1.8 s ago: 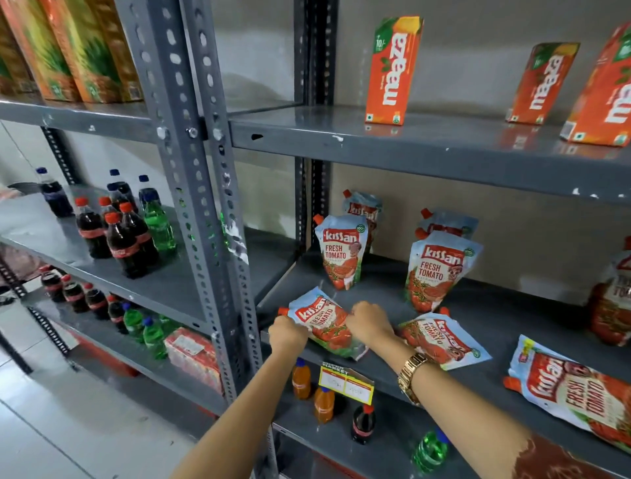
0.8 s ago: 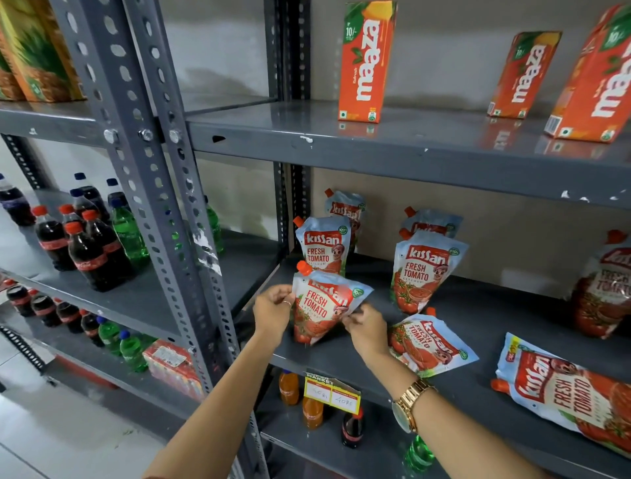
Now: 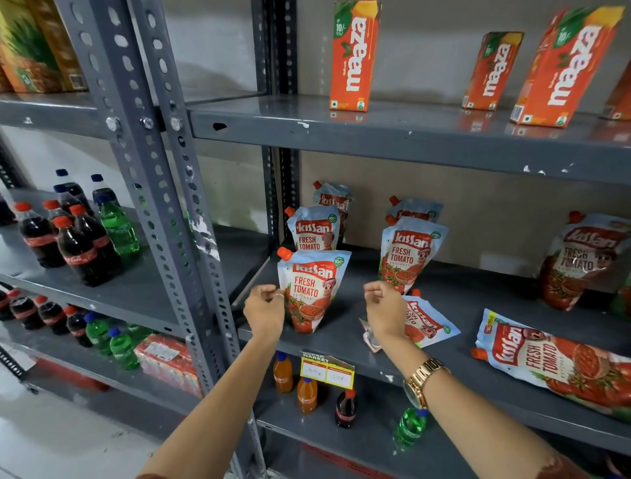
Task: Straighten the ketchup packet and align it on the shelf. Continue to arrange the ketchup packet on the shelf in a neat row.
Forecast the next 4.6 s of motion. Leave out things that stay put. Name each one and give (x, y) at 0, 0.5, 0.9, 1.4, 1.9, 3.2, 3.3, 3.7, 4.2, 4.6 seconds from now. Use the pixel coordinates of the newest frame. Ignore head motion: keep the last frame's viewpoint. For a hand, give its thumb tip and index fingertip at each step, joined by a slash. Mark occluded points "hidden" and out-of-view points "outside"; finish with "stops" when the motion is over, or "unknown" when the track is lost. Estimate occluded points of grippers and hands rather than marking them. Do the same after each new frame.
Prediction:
small Kissan ketchup pouch: (422, 322) (407, 324) (422, 343) (432, 317) (434, 312) stops
large Kissan ketchup pouch: (554, 359) (554, 359) (554, 359) (554, 359) (554, 359) (535, 372) (531, 372) (551, 334) (555, 321) (567, 320)
left hand: (276, 292)/(273, 290) (356, 306)/(350, 304) (385, 336)/(386, 353) (408, 343)/(404, 332) (407, 328)/(397, 315) (533, 359)/(520, 362) (533, 360)/(528, 364) (539, 331)/(553, 317) (524, 325)/(512, 324) (592, 347)/(609, 357)
right hand: (372, 295)/(366, 288) (415, 335)/(414, 329) (427, 343)/(431, 351) (441, 342)/(449, 336) (456, 338)/(454, 327) (577, 372)/(583, 380) (569, 368)/(565, 374) (591, 336)/(585, 330) (617, 342)/(614, 333) outside

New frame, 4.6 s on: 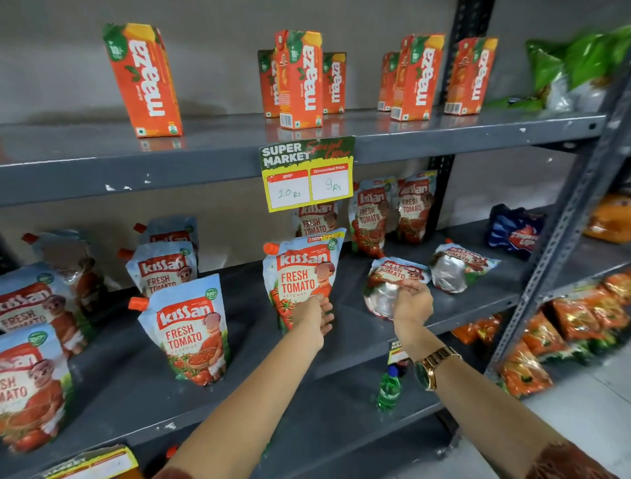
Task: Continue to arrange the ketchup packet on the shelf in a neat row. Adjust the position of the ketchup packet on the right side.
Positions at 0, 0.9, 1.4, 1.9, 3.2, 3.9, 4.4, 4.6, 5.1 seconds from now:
large Kissan ketchup pouch: (394, 282) (397, 288) (395, 307) (394, 301) (389, 261) stops
large Kissan ketchup pouch: (459, 267) (459, 267) (459, 267) (459, 267) (459, 267) (457, 270) (445, 284) (444, 286) (462, 251)
left hand: (321, 297)/(331, 301) (386, 280)/(374, 290) (398, 311)/(380, 318) (369, 295)/(369, 293) (438, 271)/(431, 273) (448, 256)/(445, 261) (447, 271)/(431, 288) (438, 271)/(429, 280) (451, 249)/(446, 248)
right hand: (406, 293)/(404, 284) (411, 289)/(409, 300) (408, 279)/(411, 291) (409, 275)/(404, 283) (478, 283)/(477, 279) (477, 268)/(470, 277) (455, 264)/(457, 277) (456, 262)/(457, 276) (489, 234)/(481, 239)

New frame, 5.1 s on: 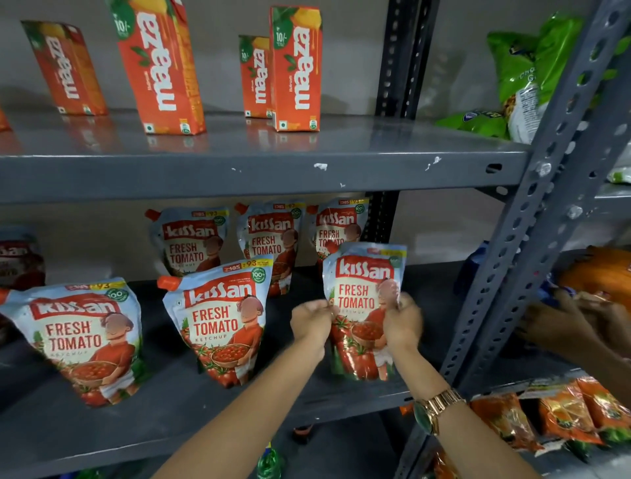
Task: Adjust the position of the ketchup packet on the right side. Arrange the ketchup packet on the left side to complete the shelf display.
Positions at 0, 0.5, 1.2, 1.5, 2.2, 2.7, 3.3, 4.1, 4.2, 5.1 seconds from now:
large Kissan ketchup pouch: (84, 342) (84, 342) (84, 342) (84, 342) (84, 342) (84, 342) (84, 342) (103, 336) (104, 335) (174, 340)
large Kissan ketchup pouch: (221, 322) (221, 322) (221, 322) (221, 322) (229, 316) (237, 320) (269, 330) (290, 331) stops
large Kissan ketchup pouch: (362, 310) (397, 309) (371, 310) (367, 310) (372, 311) stops
left hand: (336, 309)/(336, 304) (372, 317)/(372, 317) (339, 317)/(345, 321) (330, 323)/(336, 328) (198, 347)/(199, 347) (219, 349)/(223, 336) (239, 364)/(242, 352) (46, 380)/(61, 367) (48, 371)/(74, 359) (119, 382)/(138, 366)
right hand: (394, 295)/(387, 299) (428, 317)/(413, 315) (401, 325)/(374, 339) (395, 333)/(384, 341) (266, 353)/(271, 335) (261, 356)/(263, 353) (300, 364)/(306, 351) (137, 381)/(151, 365) (127, 371)/(144, 355) (187, 371)/(194, 358)

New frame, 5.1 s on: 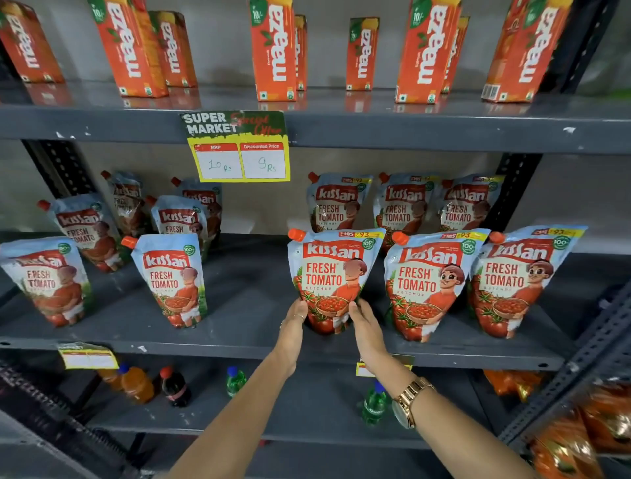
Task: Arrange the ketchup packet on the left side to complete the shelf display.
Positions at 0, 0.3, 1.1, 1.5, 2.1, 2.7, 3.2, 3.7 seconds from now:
small Kissan ketchup pouch: (49, 279) (49, 279) (49, 279) (49, 279) (49, 279) (62, 279) (72, 279) (61, 279)
small Kissan ketchup pouch: (172, 279) (172, 279) (172, 279) (174, 278) (149, 277) (159, 276) stops
large Kissan ketchup pouch: (333, 279) (333, 280) (345, 287) stops
left hand: (303, 302)/(307, 295) (297, 302)/(295, 299) (160, 308)/(161, 306) (159, 291)/(164, 284) (129, 291)/(138, 287) (27, 307)/(30, 301) (27, 314)/(32, 293) (14, 313)/(21, 293)
right hand: (351, 303)/(348, 296) (362, 307)/(360, 302) (255, 321)/(259, 313) (189, 305)/(204, 287) (155, 305)/(172, 291) (92, 313)/(97, 306) (73, 301)/(97, 283) (53, 305)/(81, 287)

